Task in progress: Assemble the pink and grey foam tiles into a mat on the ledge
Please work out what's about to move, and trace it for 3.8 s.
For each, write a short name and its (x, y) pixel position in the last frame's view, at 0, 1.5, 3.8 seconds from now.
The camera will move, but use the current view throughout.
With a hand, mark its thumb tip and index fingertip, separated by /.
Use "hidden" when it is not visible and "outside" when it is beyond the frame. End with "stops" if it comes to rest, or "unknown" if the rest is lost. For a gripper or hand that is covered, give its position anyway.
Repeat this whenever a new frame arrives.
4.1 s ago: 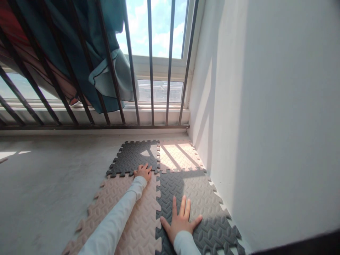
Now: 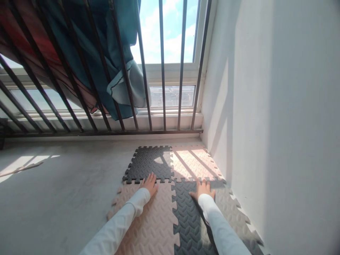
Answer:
left hand: (156, 186)/(155, 176) (137, 192)/(137, 182) (156, 191)/(155, 180)
right hand: (192, 194)/(197, 179) outside/(172, 221) outside

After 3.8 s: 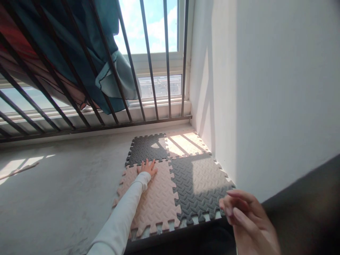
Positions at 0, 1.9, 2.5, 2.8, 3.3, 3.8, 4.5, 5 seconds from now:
left hand: (157, 169)/(154, 161) (160, 161)/(162, 163) (160, 160)/(162, 159) (167, 162)/(167, 158) (158, 169)/(157, 163) (137, 170)/(134, 165) (139, 172)/(135, 165) (159, 181)/(157, 171)
right hand: (222, 216)/(217, 200) (175, 218)/(182, 193) (176, 218)/(182, 192) (176, 219)/(182, 192) (175, 216)/(182, 192) stops

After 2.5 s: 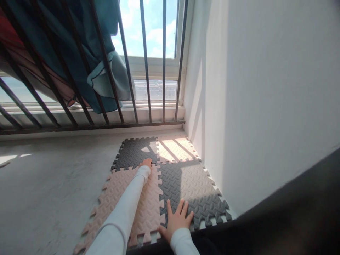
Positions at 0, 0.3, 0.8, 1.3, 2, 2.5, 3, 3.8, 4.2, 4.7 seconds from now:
left hand: (149, 165)/(152, 163) (156, 167)/(157, 163) (147, 174)/(146, 168) (124, 175)/(122, 169) (125, 176)/(122, 169) (146, 187)/(145, 176) (163, 219)/(161, 201) unknown
right hand: (160, 229)/(169, 200) (160, 229)/(169, 200) (160, 226)/(169, 199) (162, 224)/(170, 199) (163, 226)/(170, 199) (162, 226)/(170, 197) (179, 217)/(184, 199) (175, 233)/(180, 211) (167, 237)/(171, 213) (170, 244)/(173, 217)

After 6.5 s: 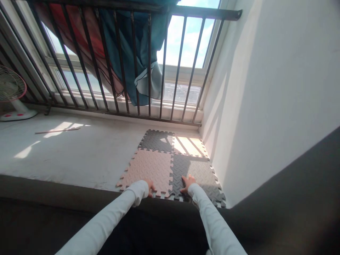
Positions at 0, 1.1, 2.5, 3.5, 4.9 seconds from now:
pink foam tile: (149, 171) (149, 171) (149, 170) (152, 165) (99, 139)
left hand: (153, 199)/(155, 191) (165, 198)/(162, 183) (168, 202)/(165, 188) (165, 186)/(164, 178) (95, 170)/(98, 159)
right hand: (182, 194)/(183, 177) (177, 196)/(182, 175) (176, 165)/(171, 154) (176, 165)/(171, 153) (178, 162)/(173, 152)

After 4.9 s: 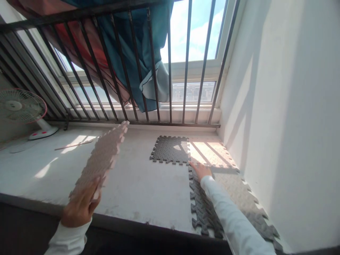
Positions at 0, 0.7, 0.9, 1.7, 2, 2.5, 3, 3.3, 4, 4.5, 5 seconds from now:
pink foam tile: (101, 161) (111, 185) (127, 180) (127, 180) (127, 180) (127, 180) (127, 180) (127, 180) hidden hidden hidden
grey foam tile: (171, 149) (171, 149) (171, 149) (171, 149) (170, 141) (132, 129) (107, 185) (115, 188) (110, 184) stops
left hand: (101, 196)/(103, 182) (124, 209)/(124, 203) (143, 192)/(143, 185) (176, 160)/(175, 157) (173, 144)/(172, 144) (126, 132)/(123, 129) (94, 214)/(99, 205) (101, 213)/(105, 207) (106, 204)/(106, 199) (105, 206)/(107, 202) (105, 207)/(106, 202)
right hand: (198, 176)/(191, 163) (207, 189)/(211, 178) (203, 185)/(207, 171) (199, 184)/(202, 164) (199, 183)/(202, 164) (199, 183)/(202, 164) (208, 194)/(213, 182) (220, 208)/(225, 197) stops

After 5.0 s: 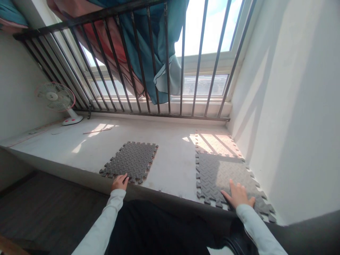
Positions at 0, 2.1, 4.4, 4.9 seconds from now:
grey foam tile: (131, 161) (143, 157) hidden hidden
pink foam tile: (217, 145) (216, 140) (131, 160) (131, 159)
left hand: (127, 177)/(127, 175) (203, 145)/(201, 144) (145, 180)/(149, 178) (144, 179)/(150, 175)
right hand: (223, 189)/(230, 181) (207, 185)/(211, 173) (211, 180)/(216, 171) (211, 180)/(216, 171)

